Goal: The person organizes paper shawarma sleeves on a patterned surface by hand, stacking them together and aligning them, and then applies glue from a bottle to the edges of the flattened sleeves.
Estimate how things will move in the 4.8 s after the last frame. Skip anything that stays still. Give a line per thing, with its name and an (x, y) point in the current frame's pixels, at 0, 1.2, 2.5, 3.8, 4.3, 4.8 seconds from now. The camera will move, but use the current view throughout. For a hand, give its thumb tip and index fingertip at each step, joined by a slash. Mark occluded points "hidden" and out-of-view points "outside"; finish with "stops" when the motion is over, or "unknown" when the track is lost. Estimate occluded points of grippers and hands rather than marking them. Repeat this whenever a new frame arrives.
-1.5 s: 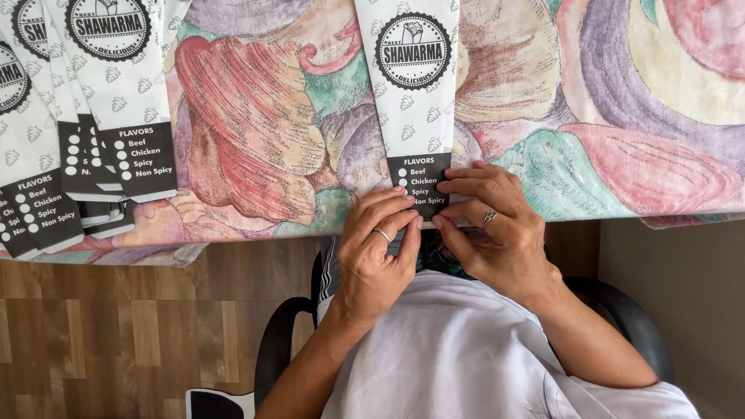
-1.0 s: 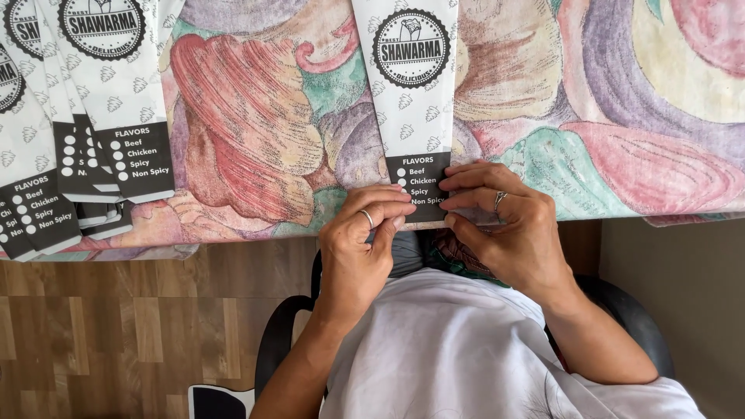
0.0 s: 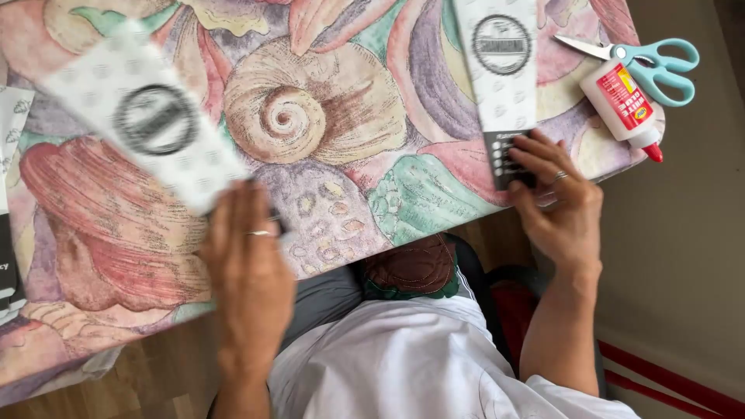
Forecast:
white and black shawarma sleeve: (504, 68) (489, 70) (546, 60) (554, 65) hidden hidden
white and black shawarma sleeve: (169, 134) (296, 135) (465, 80) (493, 75) stops
white and black shawarma sleeve: hidden hidden hidden hidden outside (127, 142)
left hand: (267, 229)/(258, 187) (344, 257)/(345, 254) (469, 204)/(476, 170) (510, 181)/(510, 155) (273, 174)/(268, 156) (191, 227)/(119, 194)
right hand: (514, 182)/(510, 153) (365, 253)/(369, 247) (549, 165)/(550, 154) (557, 166)/(566, 161) unknown

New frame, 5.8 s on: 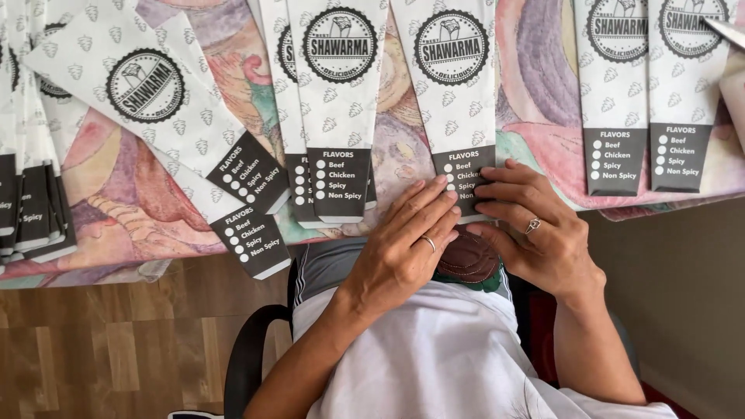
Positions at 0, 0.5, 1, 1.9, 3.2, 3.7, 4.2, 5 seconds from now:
white and black shawarma sleeve: (454, 76) (463, 72) (465, 75) (530, 66) (563, 66) stops
white and black shawarma sleeve: (340, 72) (340, 72) (340, 72) (340, 72) (436, 85) (444, 81) (449, 75) (454, 74)
left hand: (459, 225)/(457, 210) (467, 218)/(460, 211) (460, 211)/(461, 213) (511, 208)/(537, 173) (443, 193)/(485, 142) (453, 222)/(449, 211) (454, 218)/(447, 218) (440, 204)/(454, 185)
right hand: (467, 228)/(481, 211) (494, 222)/(495, 215) (485, 205)/(494, 210) (613, 191)/(621, 184) (485, 215)/(482, 203) (466, 234)/(471, 211) (481, 222)/(477, 216) (517, 209)/(490, 206)

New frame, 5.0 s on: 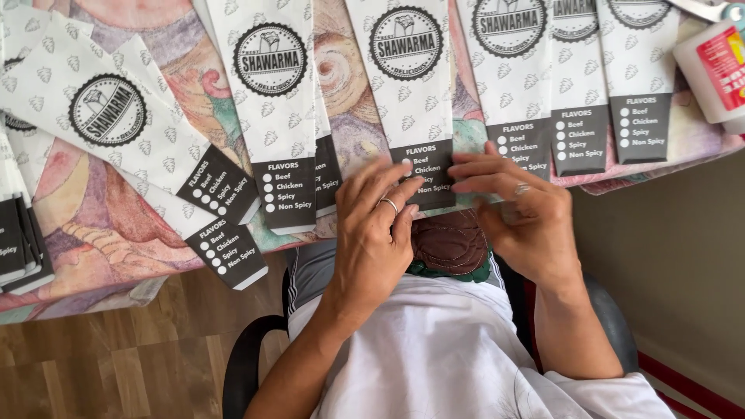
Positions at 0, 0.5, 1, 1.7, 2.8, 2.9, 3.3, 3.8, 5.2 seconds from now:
white and black shawarma sleeve: (410, 70) (447, 62) (439, 65) stops
white and black shawarma sleeve: (272, 87) (272, 87) (268, 92) (250, 96) (315, 92) (317, 91) (321, 91) (339, 81) (385, 74)
white and black shawarma sleeve: (319, 102) (319, 102) (319, 102) (319, 102) (319, 102) (319, 102) (319, 102) (319, 102) (326, 82)
left hand: (410, 199)/(420, 179) (451, 194)/(462, 169) (297, 185)/(301, 152) (297, 184)/(266, 138) (348, 231)/(344, 227) (347, 228)/(345, 222) (351, 214)/(344, 214) (341, 219)/(362, 192) (354, 208)/(364, 151)
right hand: (484, 196)/(456, 196) (523, 187)/(527, 172) (444, 211)/(442, 186) (331, 245)/(312, 198) (369, 235)/(368, 225) (368, 231)/(368, 225) (364, 218)/(369, 217) (434, 198)/(428, 184) (410, 213)/(405, 194)

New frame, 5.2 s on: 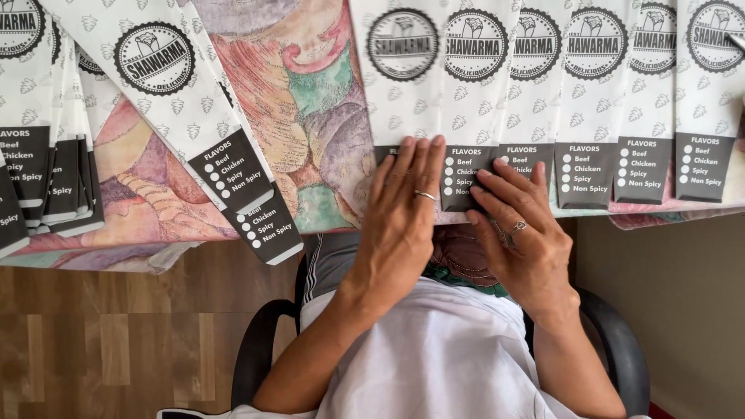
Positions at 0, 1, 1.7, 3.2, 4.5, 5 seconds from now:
white and black shawarma sleeve: (171, 79) (171, 79) (171, 79) (329, 79) (321, 75) (318, 72)
white and black shawarma sleeve: (221, 102) (221, 102) (221, 102) (221, 102) (221, 102) (258, 87)
left hand: (410, 200)/(440, 144) (401, 216)/(401, 210) (365, 207)/(393, 192) (344, 222)/(339, 208) (314, 204)/(333, 194) (287, 190)/(277, 142)
right hand: (472, 213)/(472, 193) (424, 221)/(425, 209) (430, 210)/(423, 204) (357, 225)/(361, 216) (372, 204)/(362, 204) (374, 210)/(344, 197)

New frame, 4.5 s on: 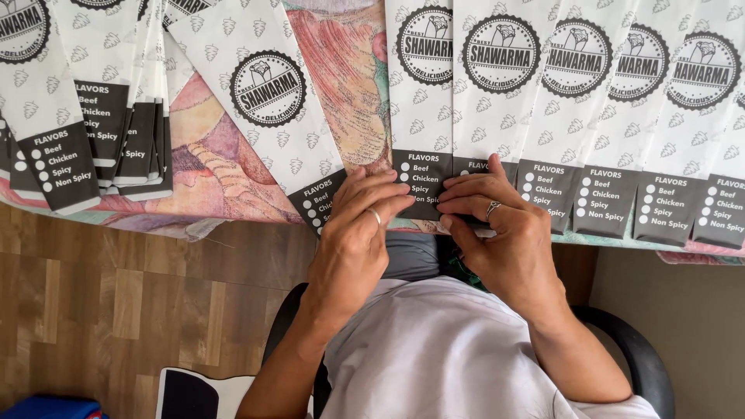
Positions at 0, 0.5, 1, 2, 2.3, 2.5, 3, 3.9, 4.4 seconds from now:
white and black shawarma sleeve: (423, 73) (428, 71) (422, 75) (393, 74) stops
white and black shawarma sleeve: (279, 113) (357, 78) (359, 73) (355, 77) (344, 85) (343, 84) (354, 75) stops
white and black shawarma sleeve: (23, 56) (23, 56) (23, 56) (23, 56) (23, 56) (23, 56) (23, 56) (301, 56) (301, 66)
left hand: (389, 204)/(412, 198) (362, 186)/(365, 137) (379, 185)/(373, 146) (351, 202)/(353, 202) (328, 204)/(352, 204) (343, 201)/(353, 205) (329, 194)/(353, 189) (314, 186)/(304, 157) (298, 215)/(294, 205)
right hand: (447, 212)/(439, 211) (455, 220)/(427, 204) (452, 221)/(425, 203) (376, 213)/(382, 211) (389, 206)/(379, 213) (398, 210)/(377, 208) (386, 203)/(378, 196) (385, 214)/(367, 189) (310, 224)/(317, 212)

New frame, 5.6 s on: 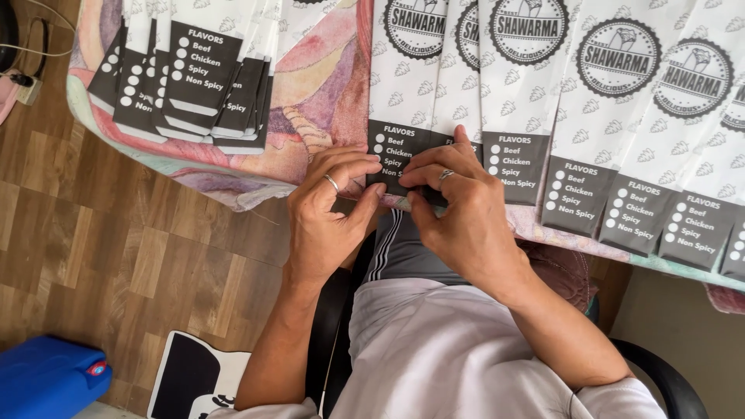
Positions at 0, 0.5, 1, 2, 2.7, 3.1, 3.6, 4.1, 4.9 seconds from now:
white and black shawarma sleeve: hidden hidden outside outside (349, 35) (326, 23) (329, 32) (334, 32) (356, 30)
left hand: (381, 177)/(379, 166) (383, 175)/(386, 166) (382, 177)/(391, 162) (226, 93)/(208, 44) (316, 145)/(343, 115) (315, 143)/(321, 129) (312, 181)/(308, 178) (313, 168)/(307, 174) (308, 162)/(324, 150)
right hand: (417, 190)/(402, 182) (436, 189)/(410, 185) (504, 210)/(503, 192) (426, 212)/(427, 173) (435, 208)/(436, 180) (380, 193)/(377, 178) (331, 191)/(341, 182) (334, 179)/(345, 182) (347, 173)/(347, 167)

